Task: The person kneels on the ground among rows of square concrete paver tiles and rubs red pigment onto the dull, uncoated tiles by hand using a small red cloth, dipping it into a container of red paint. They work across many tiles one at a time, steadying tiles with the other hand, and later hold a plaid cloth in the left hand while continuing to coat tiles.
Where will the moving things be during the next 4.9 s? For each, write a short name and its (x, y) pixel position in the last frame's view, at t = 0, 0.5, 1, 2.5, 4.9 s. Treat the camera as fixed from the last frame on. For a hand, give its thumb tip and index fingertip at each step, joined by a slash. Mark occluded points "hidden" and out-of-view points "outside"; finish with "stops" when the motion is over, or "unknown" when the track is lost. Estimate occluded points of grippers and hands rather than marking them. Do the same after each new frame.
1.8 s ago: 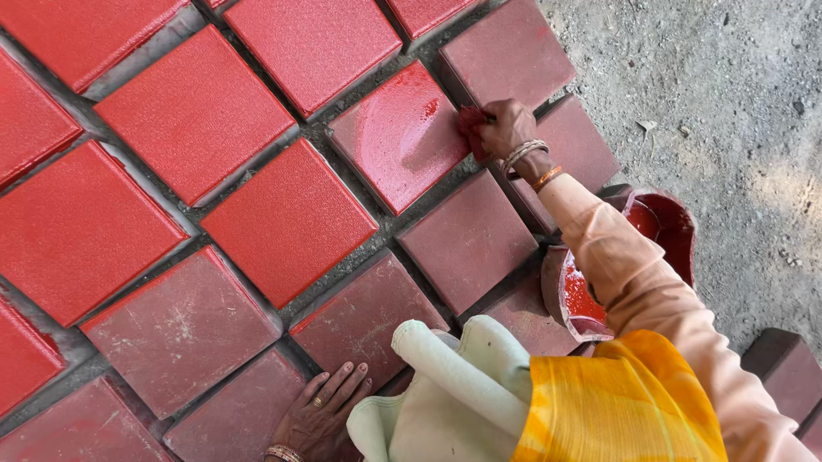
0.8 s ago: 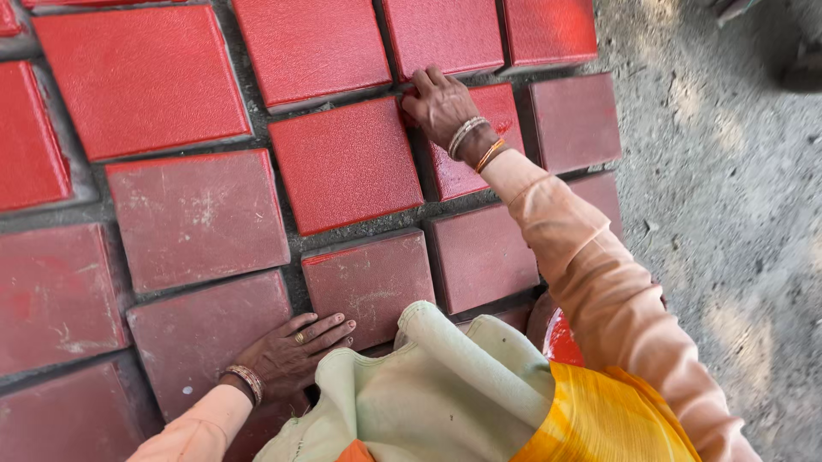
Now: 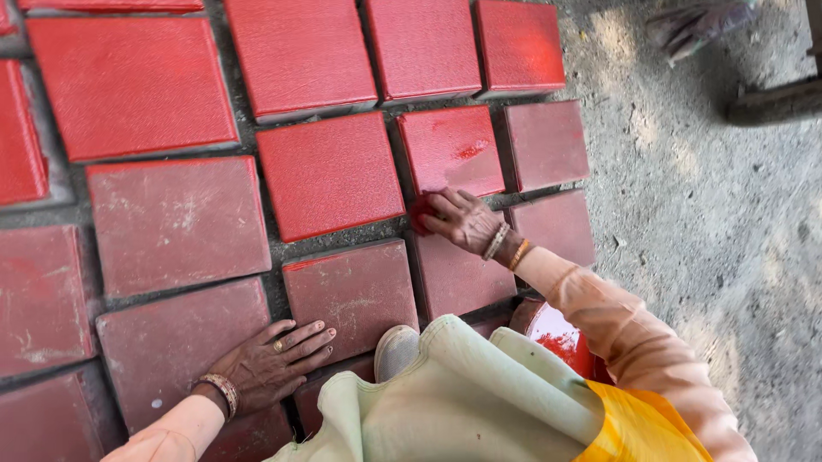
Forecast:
small red paint-soaked cloth: (423, 213) (454, 116) (389, 173) (421, 198) hidden
left hand: (302, 380)/(328, 350) (281, 383)/(311, 354) (269, 381)/(300, 351) (261, 386)/(292, 361) (271, 411)/(291, 384)
right hand: (439, 229)/(425, 218) (467, 109)/(454, 96) (395, 185)/(395, 170) (430, 209)/(425, 199) unknown

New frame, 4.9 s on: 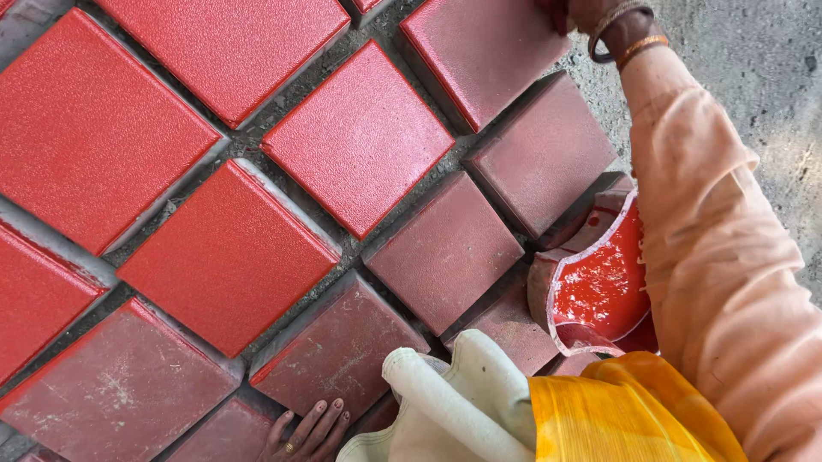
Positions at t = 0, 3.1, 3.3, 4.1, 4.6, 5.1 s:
small red paint-soaked cloth: hidden (481, 103) (455, 45) (494, 69) (423, 62) outside
left hand: (338, 439)/(343, 409) (337, 407)/(341, 399) (336, 400)/(342, 396) unknown

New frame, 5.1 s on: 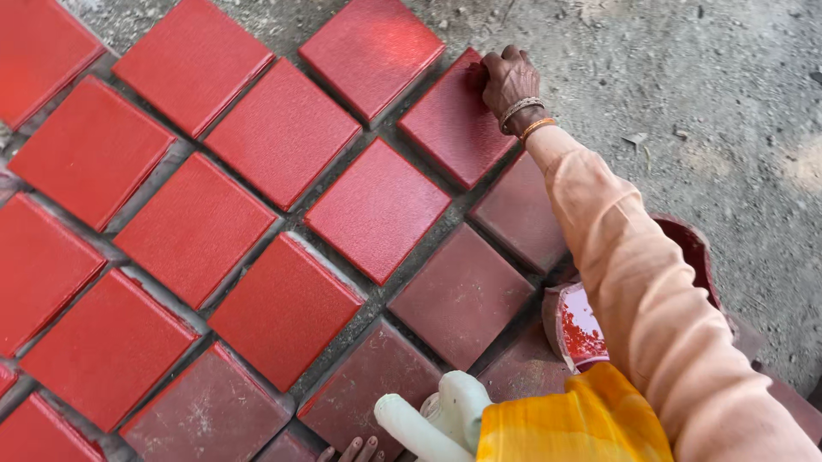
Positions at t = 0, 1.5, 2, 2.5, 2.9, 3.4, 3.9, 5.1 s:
small red paint-soaked cloth: (477, 76) (225, 421) (281, 372) (265, 414) (217, 441) (170, 314) (248, 237) (181, 342)
left hand: (378, 453)/(380, 435) outside outside outside outside outside outside outside
right hand: (483, 74)/(476, 64) (224, 409)/(214, 427) (304, 367)/(292, 380) (276, 407)/(264, 416) (226, 433)/(213, 435) (161, 305)/(153, 311) (244, 231)/(235, 227) (193, 329)/(177, 336)

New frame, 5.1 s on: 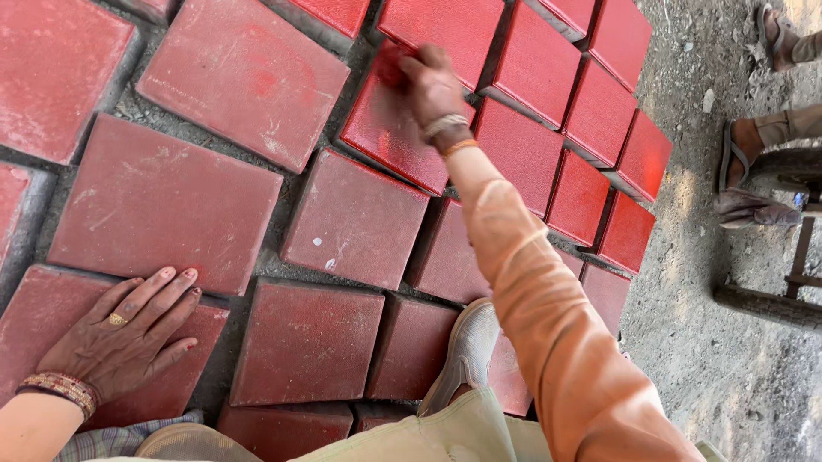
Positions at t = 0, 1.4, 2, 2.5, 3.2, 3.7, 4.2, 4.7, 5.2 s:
small red paint-soaked cloth: (393, 67) (446, 142) (442, 135) (396, 63) (301, 99) (241, 119) (222, 117) (194, 19) outside
left hand: (190, 346)/(193, 288) (201, 333)/(204, 276) (200, 331)/(202, 273) (191, 323)/(186, 265) (122, 287)/(60, 245) (125, 287)/(55, 244) (127, 271)/(67, 236) (126, 284)/(63, 252) (129, 283)/(67, 256)
right hand: (411, 77)/(402, 62) (457, 146)/(448, 142) (457, 135)/(445, 130) (407, 65)/(396, 60) (323, 103)/(306, 85) (256, 129)/(246, 121) (238, 112)/(225, 107) (208, 10)/(199, 9) outside

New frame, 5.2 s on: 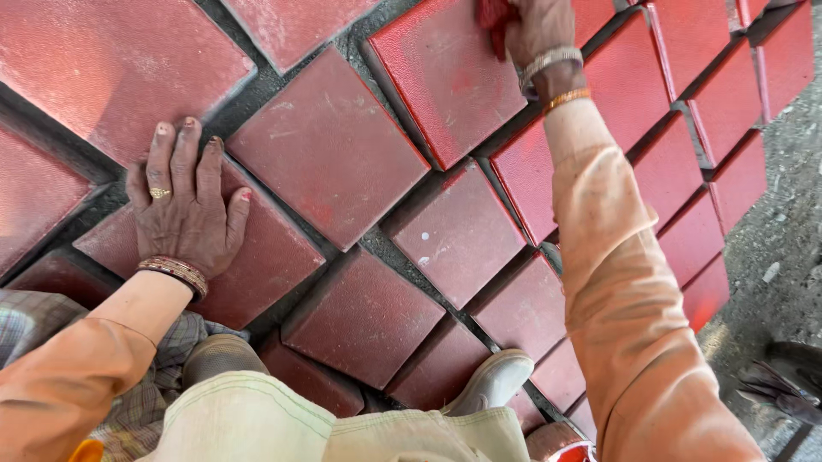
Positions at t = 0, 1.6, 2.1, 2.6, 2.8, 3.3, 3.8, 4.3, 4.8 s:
small red paint-soaked cloth: (495, 18) hidden (474, 136) (434, 43) (475, 136) outside (495, 130) (442, 63) (532, 61)
left hand: (246, 193)/(210, 144) (253, 190)/(217, 146) (249, 196)/(214, 146) (253, 194)/(216, 151) (258, 191)/(226, 138) (268, 183)/(236, 129) (286, 180)/(256, 125) (282, 192)/(250, 138) (283, 194)/(250, 140)

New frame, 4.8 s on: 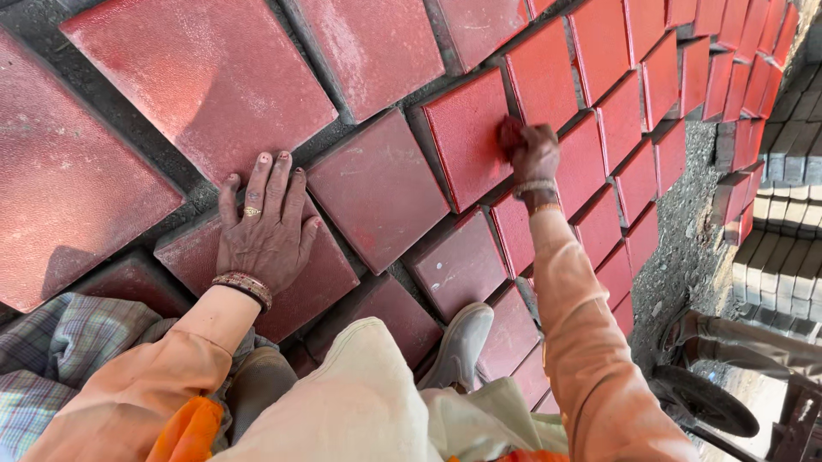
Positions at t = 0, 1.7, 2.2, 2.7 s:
small red paint-soaked cloth: (510, 135) hidden hidden (532, 17)
left hand: (316, 221)/(296, 172) (193, 216)/(192, 152) (189, 212)/(187, 151) (187, 210)/(186, 149)

